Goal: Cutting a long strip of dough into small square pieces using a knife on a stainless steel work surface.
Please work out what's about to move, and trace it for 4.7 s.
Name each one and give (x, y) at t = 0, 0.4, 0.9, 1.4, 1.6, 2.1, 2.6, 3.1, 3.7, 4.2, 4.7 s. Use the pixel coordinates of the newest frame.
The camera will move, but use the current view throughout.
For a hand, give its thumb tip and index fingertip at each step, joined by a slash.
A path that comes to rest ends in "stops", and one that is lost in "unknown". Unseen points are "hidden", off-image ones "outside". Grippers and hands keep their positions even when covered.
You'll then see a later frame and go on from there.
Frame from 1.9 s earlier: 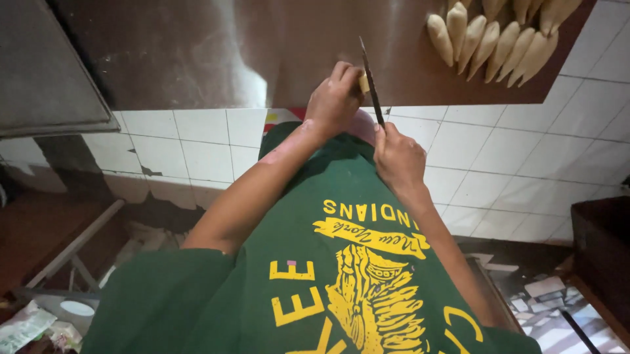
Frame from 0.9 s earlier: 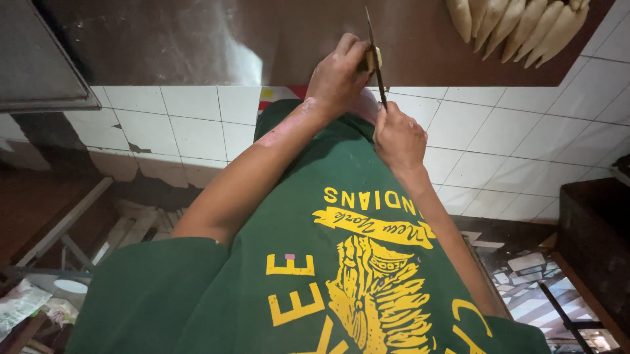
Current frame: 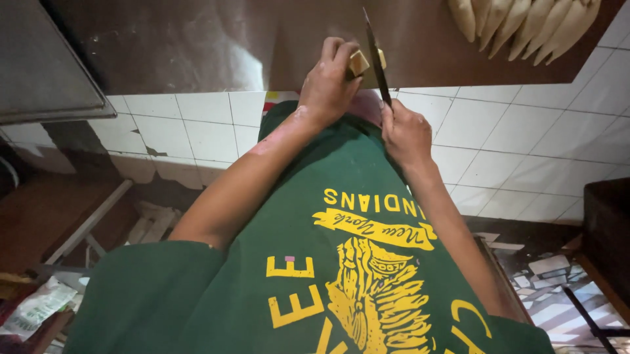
long dark-bladed knife: (382, 81) (383, 92) (373, 87) (374, 86) (377, 85) (376, 86) (374, 84) (374, 82) (372, 82) stops
small yellow dough block: (358, 63) (358, 69) (358, 62) (358, 61) (361, 60) (363, 58) (363, 60) (359, 62) (361, 63) (357, 65) (344, 59)
left hand: (359, 81)/(356, 50) (356, 84)/(353, 64) (355, 75)/(352, 57) (362, 79)/(356, 52) (359, 75)/(356, 54) (360, 72)/(359, 52) (359, 74)/(358, 54) (360, 79)/(357, 50) (359, 73)/(357, 60) (355, 76)/(353, 62) (340, 72)/(345, 52)
right hand: (384, 106)/(388, 118) (381, 113)/(383, 120) (379, 119)/(384, 126) (382, 119)/(383, 120) (383, 119)/(384, 118) (382, 118)/(385, 115) (383, 120)/(384, 115) (382, 115)/(382, 118) (378, 113)/(378, 113) (379, 123)/(379, 124) (385, 118)/(375, 115)

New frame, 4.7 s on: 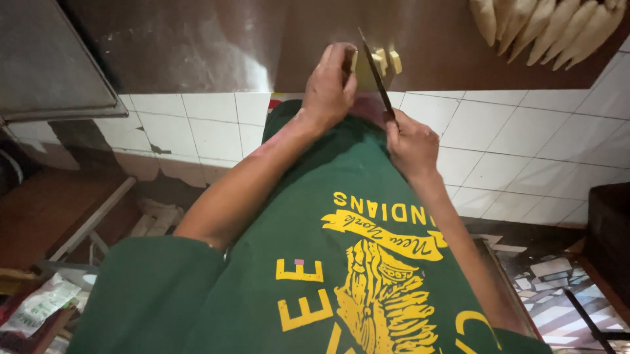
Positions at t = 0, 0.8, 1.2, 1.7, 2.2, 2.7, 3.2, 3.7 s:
long dark-bladed knife: (381, 88) (414, 89) (422, 91) (394, 95) (385, 90) (386, 83) (386, 89) (387, 82)
small yellow dough block: (353, 61) (385, 64) (385, 64) (372, 63) stops
left hand: (349, 74)/(354, 54) (377, 44)/(382, 24) outside (367, 79)/(369, 51) (365, 73)/(366, 58) (370, 70)/(370, 62) (368, 71)/(368, 62) (372, 74)/(369, 54)
right hand: (394, 120)/(383, 117) (405, 110)/(401, 125) (412, 108)/(405, 123) (396, 121)/(394, 120) (393, 124)/(394, 126) (392, 117)/(390, 115) (393, 123)/(395, 126) (394, 117)/(392, 119)

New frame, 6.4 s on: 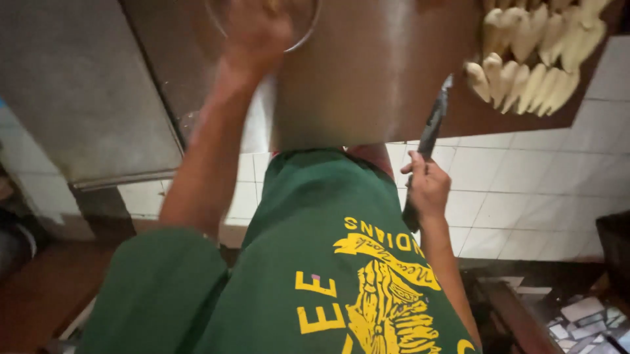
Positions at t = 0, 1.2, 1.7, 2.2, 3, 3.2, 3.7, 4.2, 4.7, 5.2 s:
long dark-bladed knife: (427, 143) (391, 127) (393, 129) (392, 121) (398, 128) (397, 127) (396, 130) (382, 135) stops
square yellow dough block: (274, 6) (394, 105) (393, 106) (402, 110) (383, 102) (387, 102) (398, 103) stops
small yellow dough piece: hidden hidden hidden hidden (398, 106) (398, 106) (372, 108) (369, 107) (370, 105) (367, 111)
left hand: outside (377, 109)/(378, 102) (376, 112)/(381, 100) (387, 114)/(383, 104) (375, 119)/(367, 85) (376, 110)/(392, 100) (365, 117)/(378, 101) (365, 116)/(364, 107) (366, 113)/(366, 102) (363, 122)/(364, 108)
right hand: (414, 154)/(403, 170) (395, 153)/(397, 160) (395, 152)/(395, 158) (394, 145)/(395, 151) (396, 147)/(394, 161) (402, 147)/(402, 150) (398, 153)/(398, 162) (389, 159)/(392, 167) (392, 157)/(394, 162) (389, 160)/(394, 169)

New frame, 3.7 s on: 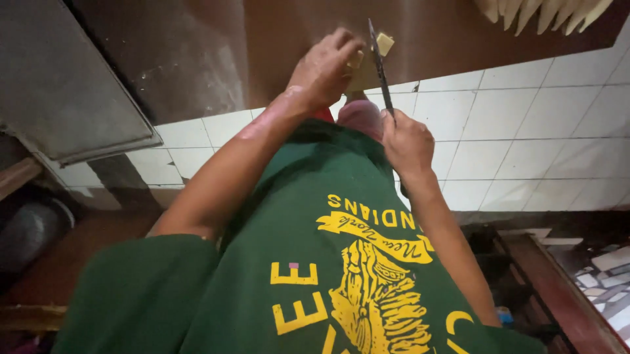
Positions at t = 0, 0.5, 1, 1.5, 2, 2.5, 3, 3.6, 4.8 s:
long dark-bladed knife: (384, 87) (368, 93) (370, 90) (368, 92) (369, 89) (367, 94) (368, 87) (370, 89) (400, 101)
left hand: (348, 72)/(362, 51) (348, 70)/(346, 59) (349, 67)/(349, 53) (346, 78)/(347, 60) (352, 70)/(350, 60) (345, 73)/(345, 60) (344, 70)/(344, 51) (362, 66)/(369, 26) (345, 70)/(351, 45)
right hand: (386, 113)/(387, 124) (376, 121)/(379, 129) (379, 119)/(381, 124) (376, 122)/(382, 132) (375, 113)/(379, 122) (373, 120)/(379, 133) (371, 113)/(379, 125) (372, 114)/(369, 129) (387, 112)/(382, 135)

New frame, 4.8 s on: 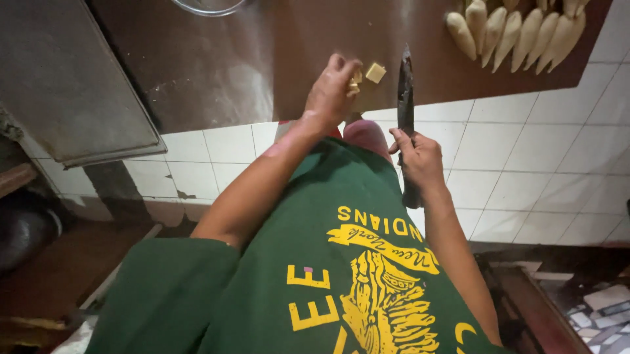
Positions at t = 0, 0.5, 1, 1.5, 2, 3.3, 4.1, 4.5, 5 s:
long dark-bladed knife: (406, 120) (414, 118) (411, 114) (399, 115) (402, 113) (392, 102) (390, 108) (394, 107) (389, 105)
square yellow dough block: (375, 73) (375, 73) (375, 73) (375, 76) (387, 68) (388, 80) (378, 81) (383, 79) (386, 82)
left hand: (354, 93)/(359, 70) (343, 31)/(344, 18) unknown
right hand: (394, 131)/(389, 152) (403, 129)/(397, 151) (401, 122)/(395, 144) (398, 129)/(395, 144) (399, 128)/(398, 144) (392, 126)/(392, 137) (395, 133)/(397, 143) (395, 133)/(397, 141) (390, 128)/(391, 140)

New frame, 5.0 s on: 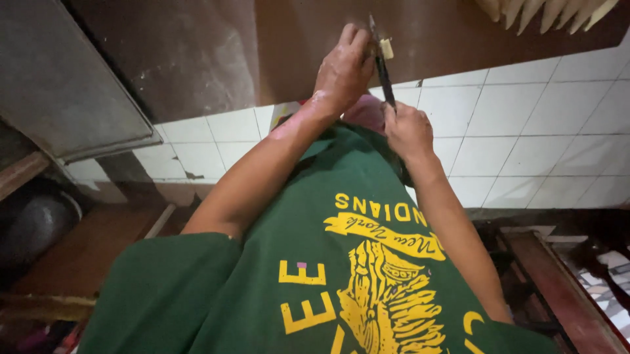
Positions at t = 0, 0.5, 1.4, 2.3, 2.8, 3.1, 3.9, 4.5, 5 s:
long dark-bladed knife: (385, 81) (399, 91) (424, 88) (375, 86) (377, 86) (376, 84) (406, 99) (416, 96) (421, 94)
left hand: (370, 56)/(368, 49) (372, 67)/(363, 38) outside (351, 62)/(352, 41) (362, 56)/(355, 50) (363, 55)/(358, 50) (364, 76)/(369, 53) outside outside
right hand: (387, 105)/(388, 119) (395, 108)/(394, 127) (415, 97)/(410, 121) (380, 114)/(385, 128) (386, 114)/(389, 127) (381, 111)/(380, 115) (399, 114)/(394, 132) (407, 106)/(400, 128) (411, 105)/(405, 125)

